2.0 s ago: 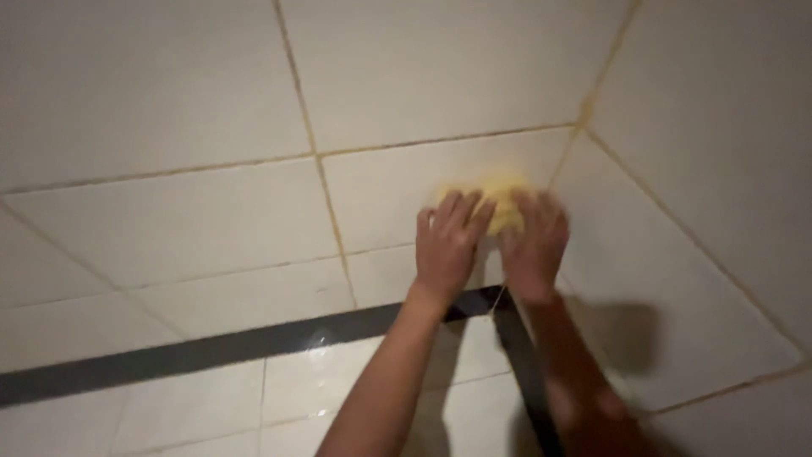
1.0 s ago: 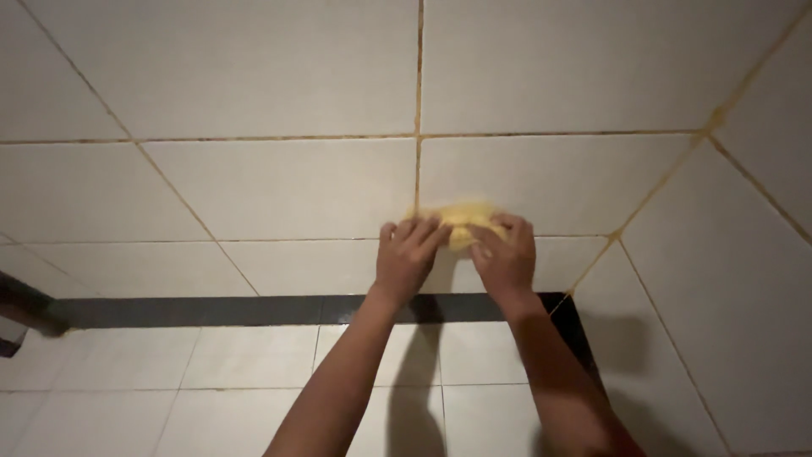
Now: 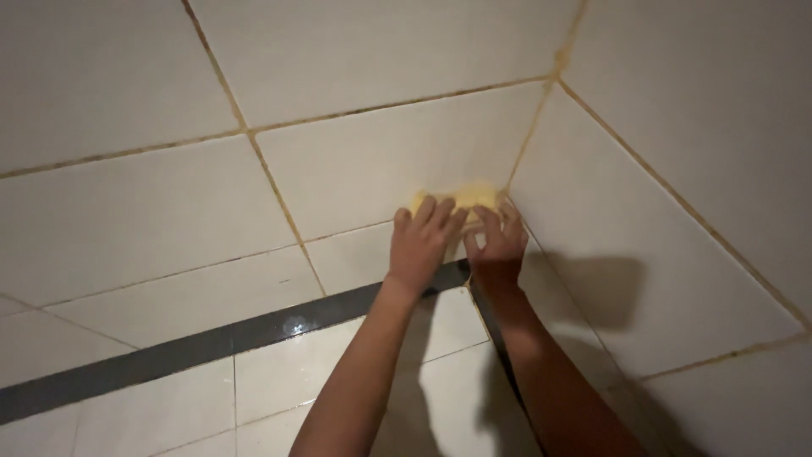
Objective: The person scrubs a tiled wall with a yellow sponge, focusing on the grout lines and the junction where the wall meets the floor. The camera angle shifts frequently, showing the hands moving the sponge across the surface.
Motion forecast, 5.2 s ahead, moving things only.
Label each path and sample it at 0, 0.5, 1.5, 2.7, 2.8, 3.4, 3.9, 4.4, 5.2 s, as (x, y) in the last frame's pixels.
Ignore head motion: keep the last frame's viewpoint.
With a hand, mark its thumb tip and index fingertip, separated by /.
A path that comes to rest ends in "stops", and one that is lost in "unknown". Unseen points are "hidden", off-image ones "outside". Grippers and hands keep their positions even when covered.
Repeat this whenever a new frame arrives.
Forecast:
yellow sponge: (462, 207) (430, 213) (354, 197) (463, 199) (464, 200) (461, 239) (434, 250) (352, 228) (265, 264)
left hand: (450, 229)/(461, 207) (403, 241)/(420, 217) (326, 225)/(323, 197) (451, 230)/(468, 200) (452, 230)/(466, 201) (447, 260)/(459, 237) (414, 267)/(426, 247) (332, 252)/(342, 232) (243, 290)/(241, 264)
right hand: (473, 228)/(481, 204) (449, 230)/(448, 213) (383, 213)/(371, 191) (488, 216)/(485, 184) (489, 216)/(483, 186) (485, 250)/(477, 230) (451, 259)/(447, 238) (383, 236)/(365, 214) (298, 277)/(271, 259)

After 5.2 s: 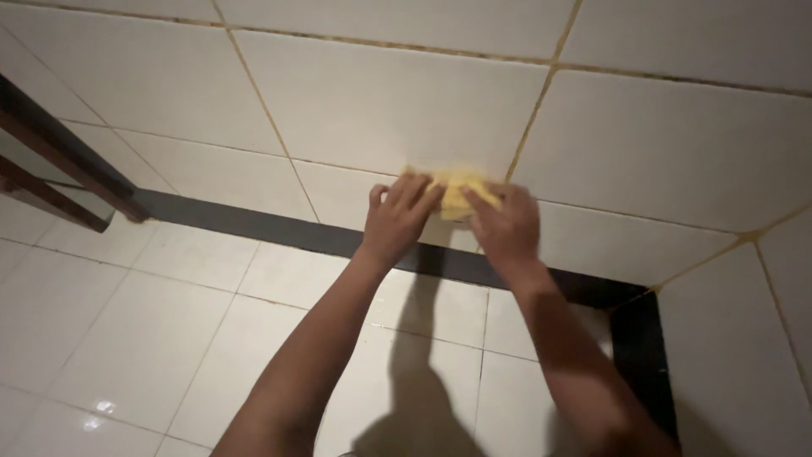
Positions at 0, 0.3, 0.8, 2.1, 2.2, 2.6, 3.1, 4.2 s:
yellow sponge: (455, 193) (447, 250) (500, 275) (495, 303) (496, 303) (539, 334) (567, 343) (610, 306)
left hand: (426, 207)/(439, 183) (424, 262)/(438, 237) (467, 284)/(482, 255) (469, 297)/(475, 275) (470, 311)/(474, 291) (516, 346)/(523, 311) (556, 370)/(582, 315) (581, 328)/(615, 300)
right hand: (475, 217)/(465, 190) (471, 263)/(459, 240) (525, 285)/(516, 267) (524, 315)/(511, 289) (520, 318)/(510, 289) (575, 342)/(569, 324) (601, 343)/(586, 321) (634, 362)/(640, 335)

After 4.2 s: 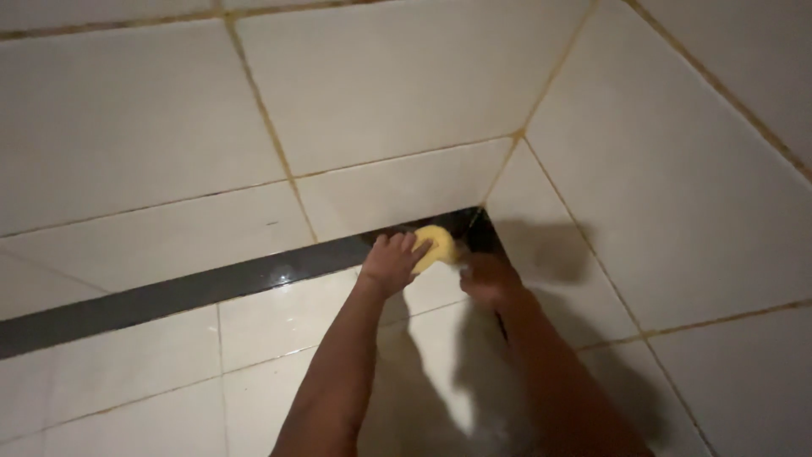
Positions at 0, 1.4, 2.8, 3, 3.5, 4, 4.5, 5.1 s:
yellow sponge: (429, 248) (371, 272) (385, 277) (346, 297) (357, 286) (318, 286) (266, 290) (280, 292)
left hand: (415, 276)/(431, 241) (351, 286)/(359, 265) (383, 296)/(381, 270) (357, 304)/(355, 284) (339, 308)/(353, 279) (306, 311)/(312, 274) (247, 316)/(258, 279) (263, 314)/(269, 279)
right hand: (463, 285)/(461, 260) (459, 267)/(455, 257) (445, 270)/(441, 257) (435, 274)/(428, 262) (382, 300)/(365, 257) (343, 304)/(322, 266) (300, 304)/(270, 276) (311, 302)/(280, 278)

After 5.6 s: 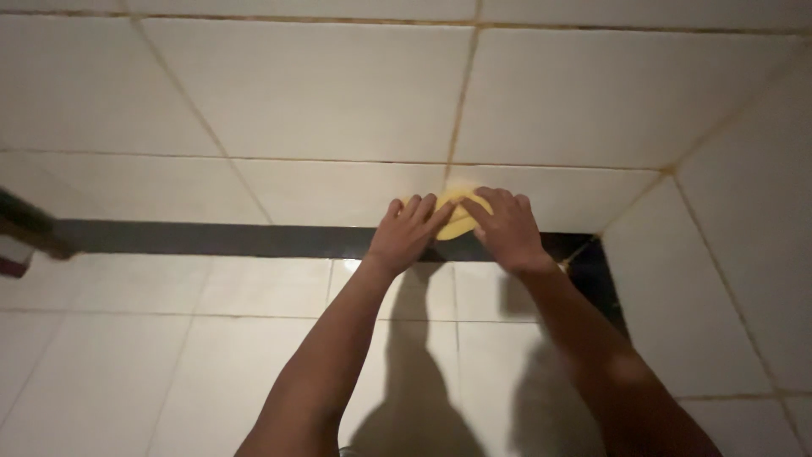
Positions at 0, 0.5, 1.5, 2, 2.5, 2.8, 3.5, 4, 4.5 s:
yellow sponge: (457, 213) (558, 204) (615, 196) (587, 196) (622, 120) (588, 142) (540, 115) (506, 159) (554, 154)
left hand: (432, 229)/(452, 197) (526, 215)/(554, 188) (590, 212)/(624, 183) (557, 208)/(595, 181) (578, 149)/(612, 104) (554, 160)/(588, 133) (511, 144)/(515, 104) (483, 181)/(485, 153) (523, 174)/(536, 142)
right hand: (478, 232)/(463, 200) (574, 226)/(570, 191) (639, 222)/(646, 184) (602, 223)/(610, 187) (635, 151)/(650, 106) (597, 173)/(612, 138) (565, 150)/(576, 111) (528, 181)/(533, 157) (569, 179)/(580, 151)

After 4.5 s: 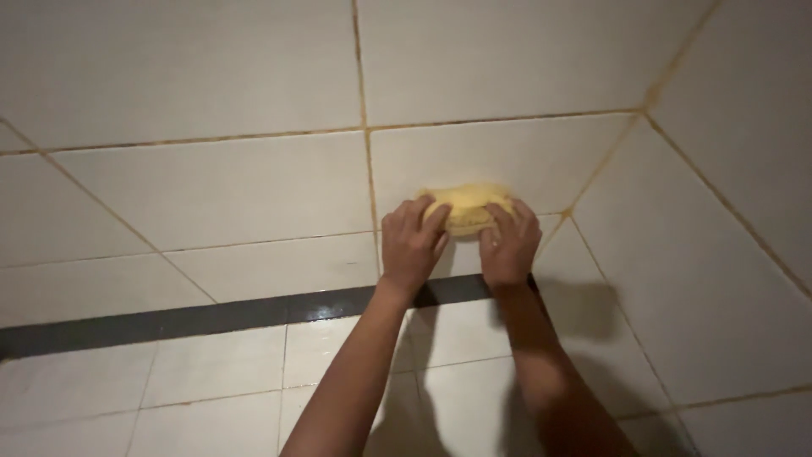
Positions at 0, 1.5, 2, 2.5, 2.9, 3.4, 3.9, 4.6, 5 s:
yellow sponge: (467, 209) (574, 177) (552, 217) (524, 216) (476, 187) (431, 207) (433, 233) (466, 215) (450, 179)
left hand: (442, 231)/(445, 203) (546, 211)/(561, 178) (526, 242)/(542, 214) (505, 239)/(518, 211) (460, 217)/(466, 189) (413, 231)/(415, 204) (411, 260)/(416, 237) (448, 245)/(457, 217) (428, 204)/(437, 165)
right hand: (488, 229)/(490, 204) (565, 215)/(617, 162) (546, 245)/(575, 199) (522, 242)/(544, 201) (484, 220)/(495, 177) (441, 228)/(443, 192) (446, 256)/(442, 229) (482, 232)/(487, 207) (464, 202)/(467, 163)

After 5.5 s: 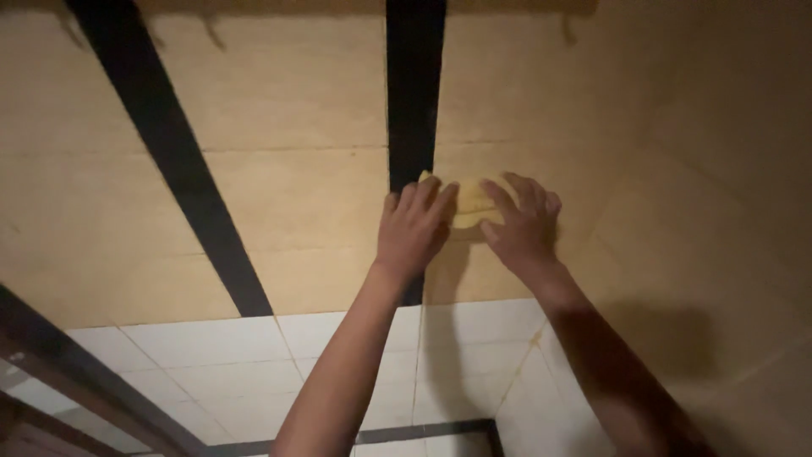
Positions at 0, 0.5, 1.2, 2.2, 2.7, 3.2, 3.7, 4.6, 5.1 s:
yellow sponge: (469, 202) (469, 174) (473, 122) (496, 86) (522, 73) (478, 179) (441, 220) (494, 230) (454, 184)
left hand: (441, 221)/(452, 182) (438, 197)/(444, 156) (434, 138)/(451, 103) (448, 95)/(470, 68) (484, 91)/(506, 53) (444, 184)/(459, 160) (410, 236)/(420, 214) (461, 247)/(478, 221) (413, 202)/(431, 171)
right hand: (485, 225)/(486, 183) (484, 197)/(482, 154) (507, 139)/(491, 104) (518, 67)/(541, 51) (556, 86)/(556, 46) (497, 197)/(499, 163) (467, 235)/(453, 209) (514, 241)/(513, 222) (480, 200)/(471, 168)

